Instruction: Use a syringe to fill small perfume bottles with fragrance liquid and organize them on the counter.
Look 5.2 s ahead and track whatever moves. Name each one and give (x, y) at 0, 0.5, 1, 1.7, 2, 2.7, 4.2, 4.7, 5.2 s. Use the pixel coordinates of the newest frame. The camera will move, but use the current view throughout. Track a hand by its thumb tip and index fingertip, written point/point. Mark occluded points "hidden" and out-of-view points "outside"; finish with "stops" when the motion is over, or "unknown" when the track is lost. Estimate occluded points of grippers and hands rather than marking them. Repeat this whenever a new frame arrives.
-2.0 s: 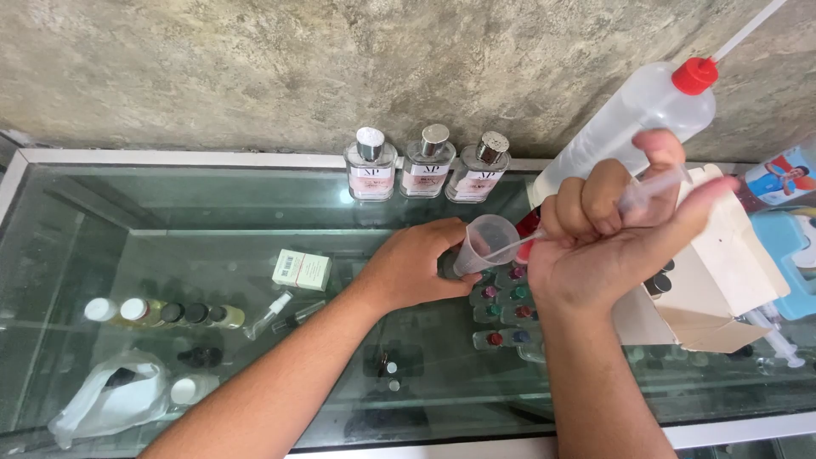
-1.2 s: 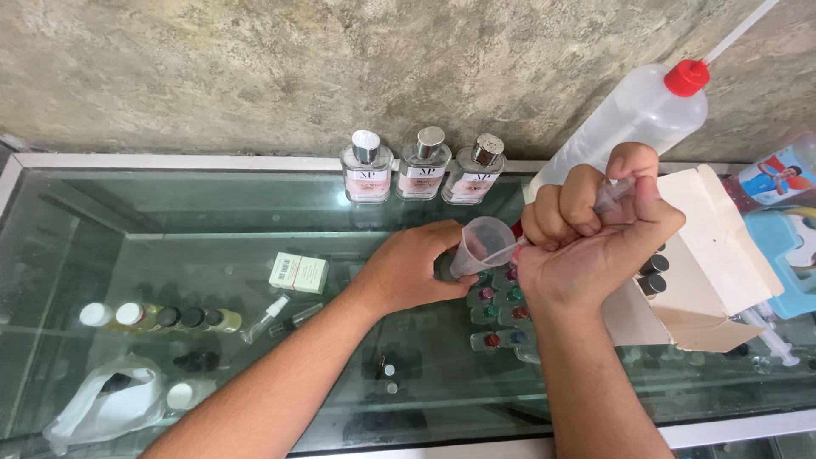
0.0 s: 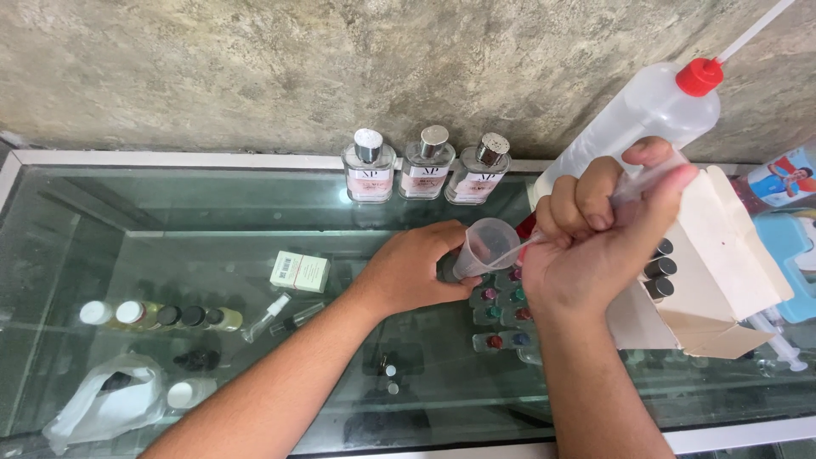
clear plastic syringe with long thin tube: (618, 195) (619, 187) (631, 227) (637, 199) (794, 311) (566, 338) (526, 308) (533, 287) (545, 297)
translucent plastic measuring cup: (483, 250) (483, 250) (495, 261) (487, 248) (482, 253) (464, 263) stops
left hand: (474, 285)/(481, 261) (475, 284)/(479, 262) (480, 294)/(470, 267) (480, 280)/(478, 259) (479, 290)/(482, 266) (613, 395)/(638, 357) (514, 273)/(541, 290) (561, 299)/(577, 351) (581, 330)/(588, 365)
right hand: (688, 178)/(628, 174) (669, 173)/(628, 170) (664, 224)/(639, 214) (719, 210)/(643, 194) outside (541, 389)/(534, 369) (525, 349)/(516, 343) (499, 342)/(487, 347) (528, 361)/(528, 357)

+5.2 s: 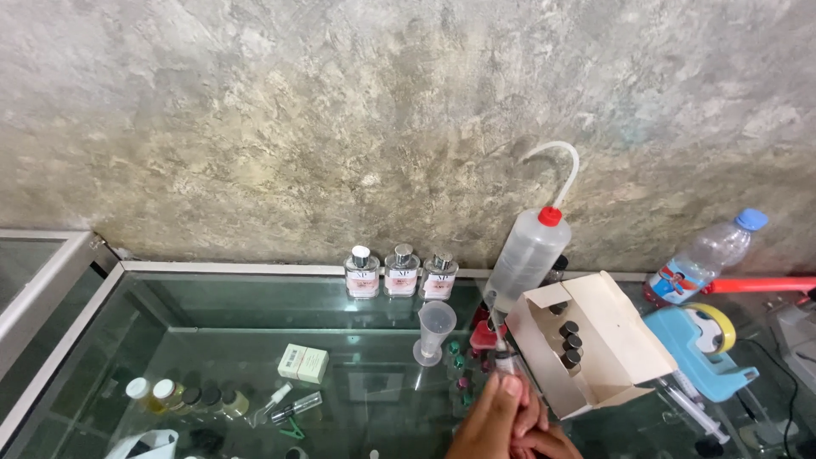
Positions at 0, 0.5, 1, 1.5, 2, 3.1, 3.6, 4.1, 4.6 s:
clear plastic syringe with long thin tube: (506, 370) (522, 408) (502, 392) (499, 401) (531, 388) (492, 259) (496, 288) (515, 277) (511, 254)
translucent plastic measuring cup: (433, 330) (433, 330) (445, 326) (447, 329) (451, 326) (450, 322) stops
left hand: (514, 374)/(527, 407) (422, 369)/(403, 386) (448, 359)/(438, 341) (452, 367)/(429, 349) (453, 363)/(436, 344) (448, 354)/(443, 342) (449, 353)/(438, 340) (449, 350)/(451, 331) (449, 349)/(452, 330)
right hand: (508, 444)/(509, 442) (533, 458)/(524, 446) (506, 425)/(527, 396) (504, 438)/(514, 413) (537, 406)/(556, 384) (499, 250)/(491, 252) (517, 268)/(522, 285) (528, 262)/(527, 284) (527, 247)/(513, 239)

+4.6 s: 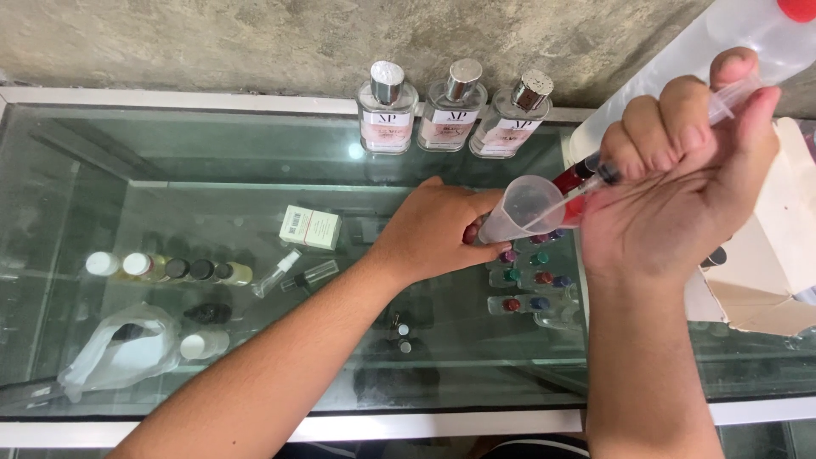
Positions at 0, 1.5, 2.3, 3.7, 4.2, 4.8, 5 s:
clear plastic syringe with long thin tube: (708, 117) (726, 161) (713, 138) (715, 142) (715, 138) (709, 150) (718, 139)
left hand: (506, 248)/(512, 221) (507, 254)/(489, 238) (503, 249)/(513, 221) (506, 252)/(508, 229) stops
right hand: (768, 102)/(731, 81) (779, 170)/(742, 148) (800, 120)/(743, 96) (801, 121)/(741, 97) (772, 126)/(725, 115) (756, 157)/(716, 139) (782, 117)/(737, 107)

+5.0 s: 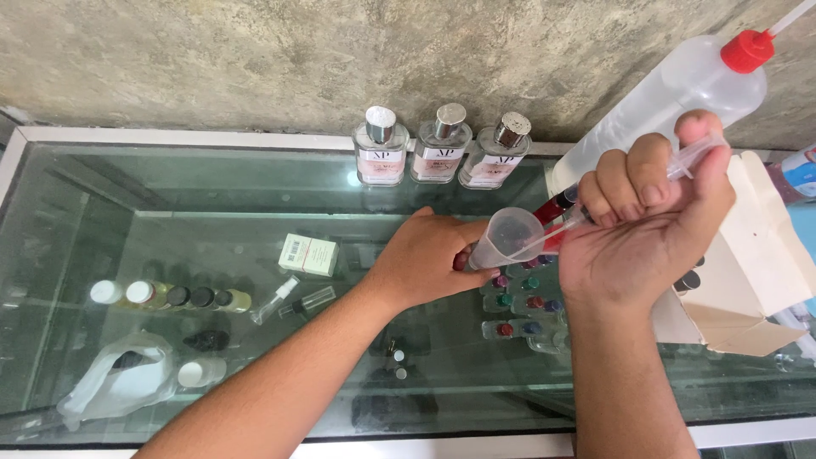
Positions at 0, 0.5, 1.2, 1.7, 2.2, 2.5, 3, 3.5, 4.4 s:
clear plastic syringe with long thin tube: (669, 170) (663, 180) (662, 184) (659, 191) (669, 176) (669, 196) outside (636, 361) (568, 343)
translucent plastic measuring cup: (505, 241) (506, 240) (505, 240) (505, 241) (504, 241) (504, 241) (502, 238) (515, 263) (515, 263)
left hand: (493, 274)/(494, 252) (494, 274)/(497, 253) (493, 275)/(499, 252) (494, 275)/(500, 251) (493, 274)/(497, 253) (495, 274)/(503, 248) (495, 276)/(474, 259) (642, 440)/(642, 370) (562, 282)/(592, 322)
right hand: (719, 152)/(683, 143) (697, 188)/(666, 171) (718, 191)/(666, 166) (703, 175)/(661, 165) (746, 162)/(691, 128) (721, 184)/(676, 172) outside (628, 422)/(636, 422) (551, 421)/(555, 410)

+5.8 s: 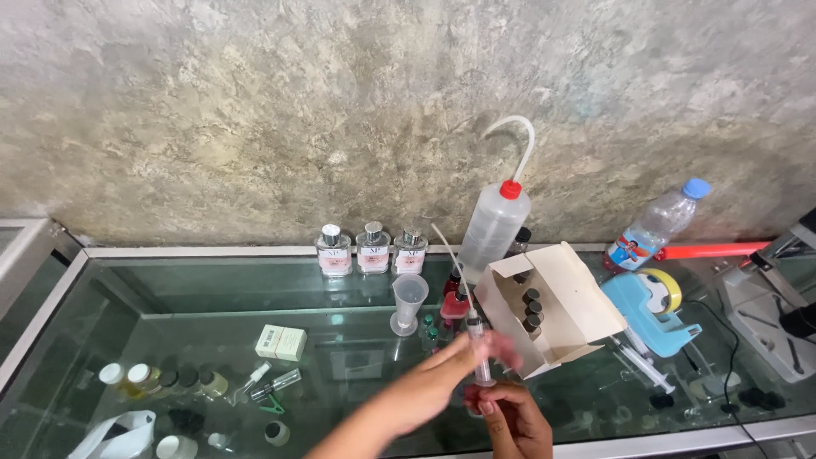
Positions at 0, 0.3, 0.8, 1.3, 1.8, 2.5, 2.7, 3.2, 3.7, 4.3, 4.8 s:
clear plastic syringe with long thin tube: (479, 351) (453, 369) (439, 358) (446, 354) (437, 353) (442, 355) (445, 358) (465, 377) (529, 229) (423, 253) (431, 257)
translucent plastic measuring cup: (408, 302) (408, 302) (400, 311) (401, 313) (400, 311) (402, 313) (405, 313) (406, 315) (404, 314) (394, 316) (394, 312)
left hand: (483, 335)/(518, 358) (390, 363)/(386, 370) (407, 345)/(393, 333) (405, 346)/(383, 340) (406, 347)/(388, 338) (407, 347)/(388, 341) (409, 348)/(389, 341) (409, 349)/(392, 343) (400, 350)/(381, 345) (408, 353)/(377, 356) (402, 346)/(379, 353)
right hand: (483, 402)/(480, 394) (467, 407)/(461, 398) (453, 397)/(443, 386) (450, 403)/(444, 387) (429, 378)/(446, 380) (443, 366)/(448, 356) (437, 381)/(435, 363) (455, 385)/(460, 366) (544, 244)/(530, 227) (436, 241)/(413, 243) (447, 238)/(410, 238)

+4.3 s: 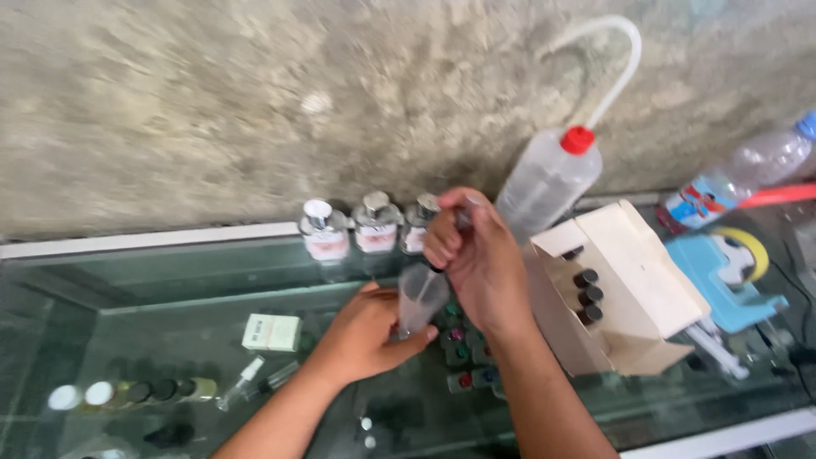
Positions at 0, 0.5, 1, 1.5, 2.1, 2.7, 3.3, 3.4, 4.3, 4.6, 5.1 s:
clear plastic syringe with long thin tube: (459, 223) (466, 224) (501, 234) (506, 239) (514, 235) (487, 209) (502, 215) (507, 220) (510, 229) (502, 235) (498, 217)
translucent plastic measuring cup: (418, 298) (418, 294) (432, 298) (433, 306) (427, 297) (426, 295) (422, 298) (423, 299) (425, 295) stops
left hand: (433, 332)/(397, 338) (426, 325)/(399, 335) (437, 332)/(404, 336) (433, 344)/(414, 339) (434, 333)/(409, 339) (437, 331)/(397, 334) stops
right hand: (478, 206)/(443, 209) (488, 198)/(437, 199) (534, 191)/(496, 239) (558, 210)/(531, 253) (525, 208)/(530, 236) (510, 184)/(484, 184) (544, 189)/(490, 185) (550, 191)/(492, 201) (540, 202)/(512, 215) (525, 209)/(511, 216) (517, 208)/(504, 212)

